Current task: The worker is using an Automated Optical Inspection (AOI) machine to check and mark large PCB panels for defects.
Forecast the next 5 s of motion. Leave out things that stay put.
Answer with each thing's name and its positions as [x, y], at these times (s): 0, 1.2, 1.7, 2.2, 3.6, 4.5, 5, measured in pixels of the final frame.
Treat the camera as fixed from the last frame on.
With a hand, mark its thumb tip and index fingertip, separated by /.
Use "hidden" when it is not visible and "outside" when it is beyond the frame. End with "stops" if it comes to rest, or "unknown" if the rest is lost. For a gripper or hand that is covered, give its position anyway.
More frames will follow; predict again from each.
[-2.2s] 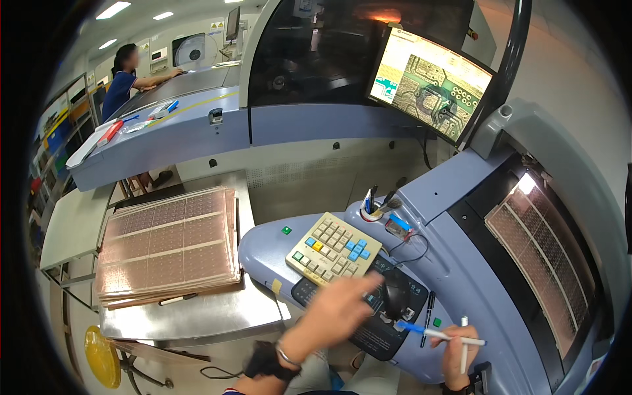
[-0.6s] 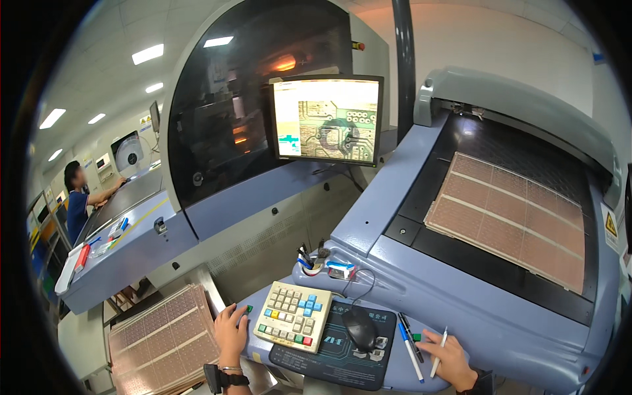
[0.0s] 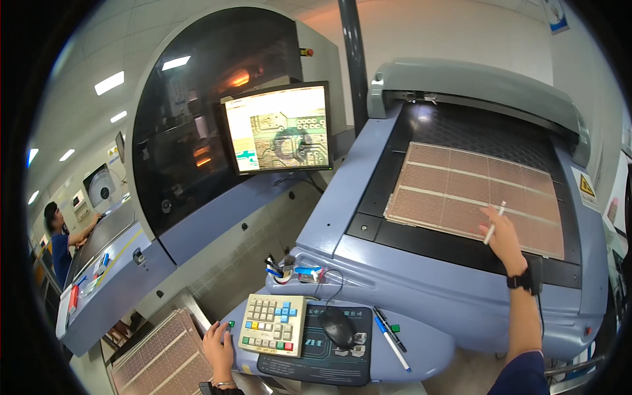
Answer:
slim white pen knife: [495, 223] [455, 231] [461, 221] [538, 191] [211, 367] [221, 367] [211, 380]
large copper PCB panel: [476, 197] [483, 201] [487, 192] [432, 128] hidden outside outside
large copper PCB panel: [158, 360] [158, 360] [158, 360] [158, 360] [158, 360] [158, 360] [165, 381]
left hand: [227, 335]/[225, 326] [239, 320]/[242, 301] [234, 334]/[241, 321] [243, 352]/[247, 334] unknown
right hand: [486, 227]/[488, 209] [446, 236]/[455, 221] [461, 218]/[459, 203] [529, 181]/[515, 158] [211, 367]/[191, 370] [221, 365]/[204, 370] [215, 389]/[198, 378]

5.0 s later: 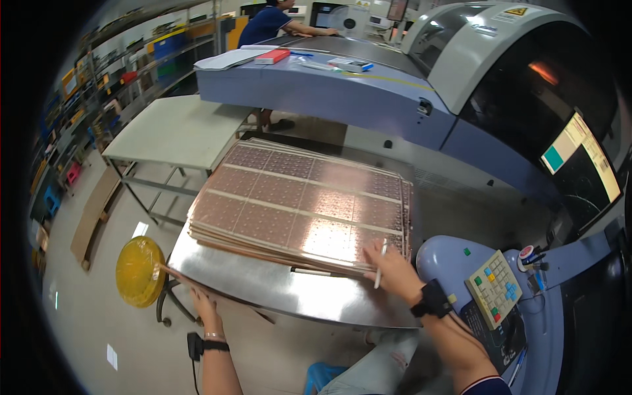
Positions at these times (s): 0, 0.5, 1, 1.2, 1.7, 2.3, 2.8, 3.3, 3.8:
slim white pen knife: [380, 264] [361, 334] [474, 310] [547, 340] hidden hidden hidden outside [530, 382]
large copper PCB panel: [301, 205] [306, 238] [337, 208] [493, 197] hidden hidden hidden hidden hidden
left hand: [198, 290]/[193, 287] [234, 270]/[250, 259] [221, 269]/[233, 254] [346, 275]/[362, 242] [584, 335]/[589, 331] [573, 337]/[579, 330] [565, 338]/[572, 332] [478, 253]/[483, 245] [448, 256]/[448, 249]
right hand: [369, 273]/[369, 250] [361, 325]/[353, 306] [446, 309]/[485, 274] [553, 317]/[547, 300] unknown

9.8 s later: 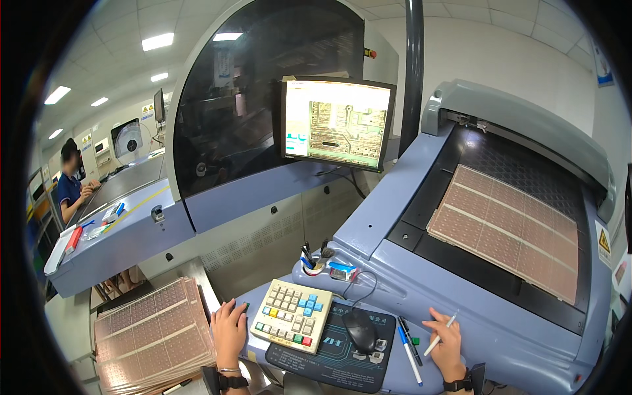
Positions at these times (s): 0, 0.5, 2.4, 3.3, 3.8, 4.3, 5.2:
slim white pen knife: [440, 335] [445, 334] hidden hidden [567, 293] [468, 311] [428, 322]
large copper PCB panel: [508, 228] [508, 228] [544, 220] [509, 228] stops
left hand: [243, 317]/[243, 307] [244, 316]/[244, 306] [477, 278]/[489, 266] [476, 245]/[481, 232] [442, 289]/[455, 273] [235, 317]/[235, 307] [240, 318]/[241, 306]
right hand: [436, 333]/[427, 325] [438, 329]/[432, 320] [592, 259]/[590, 252] [582, 294]/[588, 286] [565, 286]/[571, 273] [465, 301]/[460, 285] [425, 316]/[415, 305]

